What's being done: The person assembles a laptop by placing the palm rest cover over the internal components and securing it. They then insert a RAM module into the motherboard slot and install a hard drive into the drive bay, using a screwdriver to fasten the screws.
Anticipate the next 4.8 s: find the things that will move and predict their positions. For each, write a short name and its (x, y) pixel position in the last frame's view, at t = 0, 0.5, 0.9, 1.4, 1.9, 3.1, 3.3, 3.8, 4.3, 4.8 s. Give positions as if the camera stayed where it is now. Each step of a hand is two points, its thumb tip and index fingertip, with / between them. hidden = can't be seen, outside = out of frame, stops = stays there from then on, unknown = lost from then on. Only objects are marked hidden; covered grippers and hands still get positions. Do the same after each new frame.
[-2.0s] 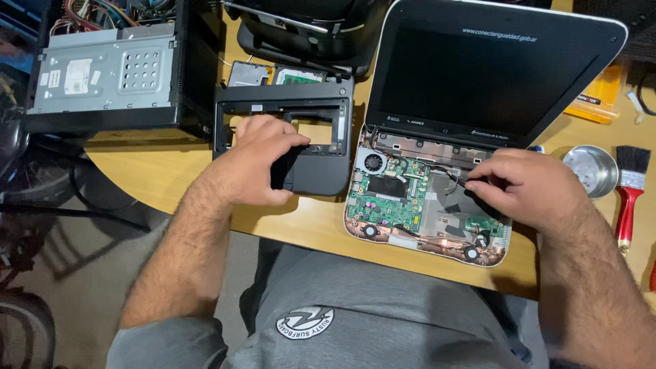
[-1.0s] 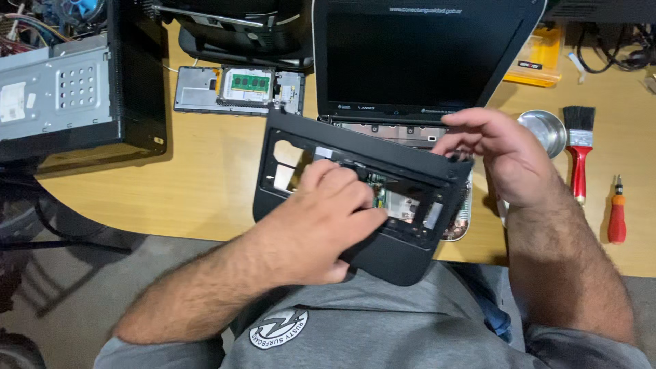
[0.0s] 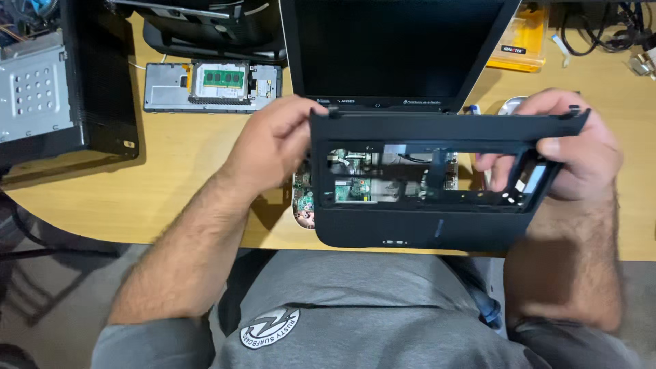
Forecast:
black palm rest cover: (430, 179) (428, 184) (402, 189) (396, 189) (393, 182) (372, 174) (373, 172) (371, 166) (373, 168) (375, 170)
left hand: (316, 122)/(330, 123) (380, 128)/(388, 131) (315, 138)/(317, 142) (332, 138)/(336, 139) (328, 133)/(330, 131) (313, 121)/(317, 123) (311, 121)/(314, 122) (308, 122)/(308, 111) (308, 145)/(301, 116) (309, 150)/(307, 132)
right hand: (544, 148)/(513, 122) (525, 148)/(499, 125) (489, 160)/(472, 135) (380, 265)/(400, 190) (374, 243)/(393, 174) (375, 231)/(365, 169) (375, 214)/(373, 149) (398, 213)/(393, 170) (432, 228)/(438, 185) (422, 233)/(424, 189)

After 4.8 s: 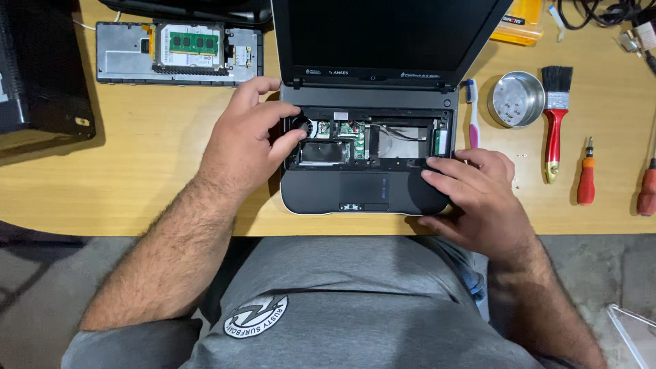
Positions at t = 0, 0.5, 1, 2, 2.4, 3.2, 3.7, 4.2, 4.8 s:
left hand: (297, 129)/(295, 109) (293, 145)/(291, 116) (295, 149)/(292, 111) (295, 150)/(291, 109) (298, 155)/(281, 94) (279, 128)/(279, 99) (280, 129)/(280, 96) (281, 130)/(279, 96) (282, 135)/(283, 98)
right hand: (415, 216)/(420, 171) (423, 206)/(421, 178) (416, 235)/(405, 178) (354, 212)/(352, 158) (368, 207)/(366, 147) (369, 225)/(361, 164) (372, 224)/(360, 167) (379, 225)/(360, 164) (381, 226)/(354, 160)

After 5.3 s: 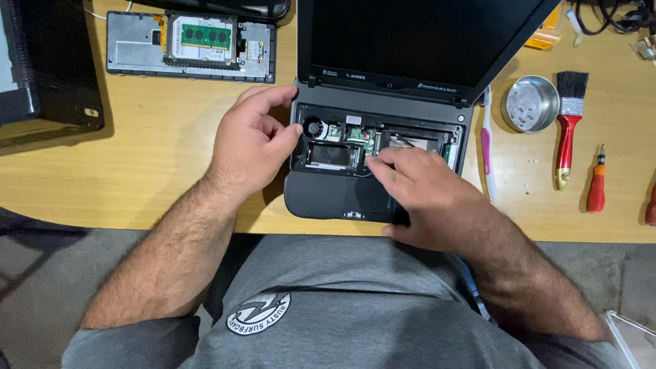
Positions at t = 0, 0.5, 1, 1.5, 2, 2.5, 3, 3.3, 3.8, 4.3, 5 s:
black palm rest cover: (376, 156) (379, 160) (380, 161) (379, 162) (379, 165) (378, 170) stops
open small laptop: (387, 98) (387, 98) (388, 99) (388, 103) (386, 106) (385, 111) stops
left hand: (293, 127)/(292, 88) (297, 134)/(295, 100) (320, 104)/(318, 38) (302, 101)/(311, 70) (322, 109)/(312, 76) (336, 113)/(315, 70) (336, 112)/(315, 70) (334, 113)/(316, 66) (334, 112)/(316, 69) (333, 112)/(311, 76) (316, 135)/(297, 103)
right hand: (390, 230)/(366, 164) (392, 232)/(372, 171) (390, 238)/(370, 164) (394, 235)/(371, 167) (394, 231)/(372, 173) (386, 242)/(367, 177) (406, 184)/(420, 127) (404, 158)/(422, 120) (417, 136)/(413, 128) (416, 131)/(416, 120) (402, 160)/(420, 122)

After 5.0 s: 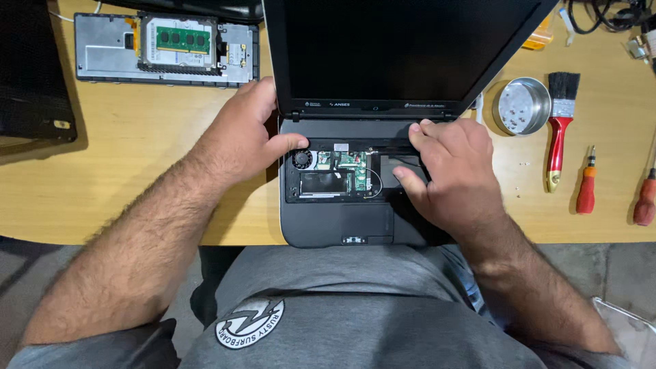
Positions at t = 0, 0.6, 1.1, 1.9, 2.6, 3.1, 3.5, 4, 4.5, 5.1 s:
open small laptop: (375, 117) (374, 119) (375, 117) (378, 130) (373, 130) (373, 126) (371, 123) stops
left hand: (305, 144)/(285, 111) (288, 140)/(279, 120) (286, 159)/(281, 105) (313, 251)/(311, 235) (316, 254)/(316, 220) (310, 261)/(304, 208) (307, 230)/(295, 166) (306, 237)/(291, 164) (306, 240)/(289, 141) (305, 242)/(290, 147)
right hand: (395, 168)/(413, 131) (392, 166)/(411, 132) (392, 167)/(410, 131) (402, 250)/(402, 231) (409, 243)/(430, 203) (419, 255)/(448, 195) (424, 195)/(450, 147) (417, 184)/(448, 138) (409, 190)/(435, 132) (367, 187)/(389, 130)

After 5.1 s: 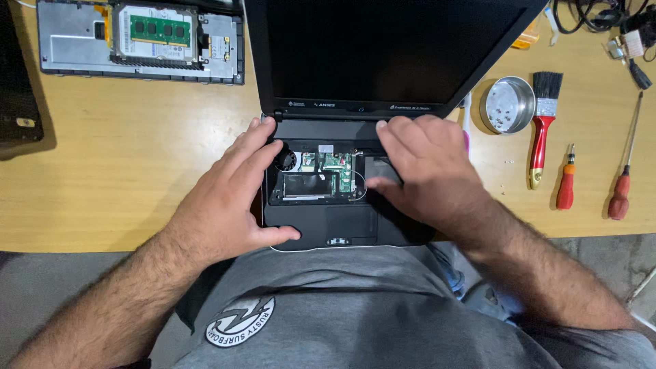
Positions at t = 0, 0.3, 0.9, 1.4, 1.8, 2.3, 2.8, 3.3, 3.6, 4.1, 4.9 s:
open small laptop: (360, 119) (358, 120) (357, 115) (362, 120) (365, 121) (366, 120) (364, 119) (363, 116) (364, 117) (365, 122) (369, 130)
left hand: (296, 241)/(280, 143) (296, 241)/(279, 145) (298, 244)/(280, 147) (301, 204)/(282, 144) (342, 216)/(332, 146) (326, 197)/(324, 159) (321, 195)/(320, 156) (272, 127)/(263, 125) (266, 148)/(263, 117) (275, 226)/(270, 187) (295, 254)/(289, 225)
right hand: (360, 185)/(382, 126) (345, 186)/(357, 128) (307, 197)/(304, 129) (394, 174)/(403, 147) (374, 192)/(392, 146) (372, 190)/(387, 151) (372, 210)/(380, 185) (428, 160)/(451, 127) (440, 162)/(450, 134) (440, 214)/(444, 190) (410, 246)/(420, 229)

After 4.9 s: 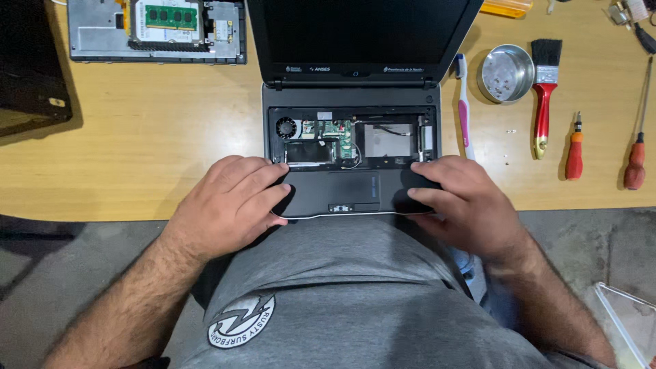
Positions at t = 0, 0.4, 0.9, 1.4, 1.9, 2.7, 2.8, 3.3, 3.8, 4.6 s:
black palm rest cover: (354, 151) (356, 140) (357, 134) (359, 137) (361, 135) (360, 143) (363, 143) (360, 153) (352, 150) (345, 147)
open small laptop: (356, 94) (354, 86) (353, 81) (360, 80) (354, 80) (352, 83) (354, 83) (355, 89) (351, 87) (349, 85)
left hand: (291, 216)/(284, 188) (286, 210)/(273, 180) (296, 185)/(287, 190) (293, 188)/(291, 187) (264, 166)/(253, 148) (257, 137)/(266, 120) (259, 136)/(267, 124) (259, 164)/(269, 136) (257, 157)/(265, 139) (255, 149)/(268, 134)
right hand: (405, 213)/(412, 192) (439, 189)/(439, 181) (453, 170)/(445, 178) (485, 169)/(472, 177) (467, 173)/(474, 176) (460, 177)/(467, 191) (470, 175)/(473, 189) (444, 194)/(449, 193) (430, 193)/(428, 191) (420, 207)/(420, 186)

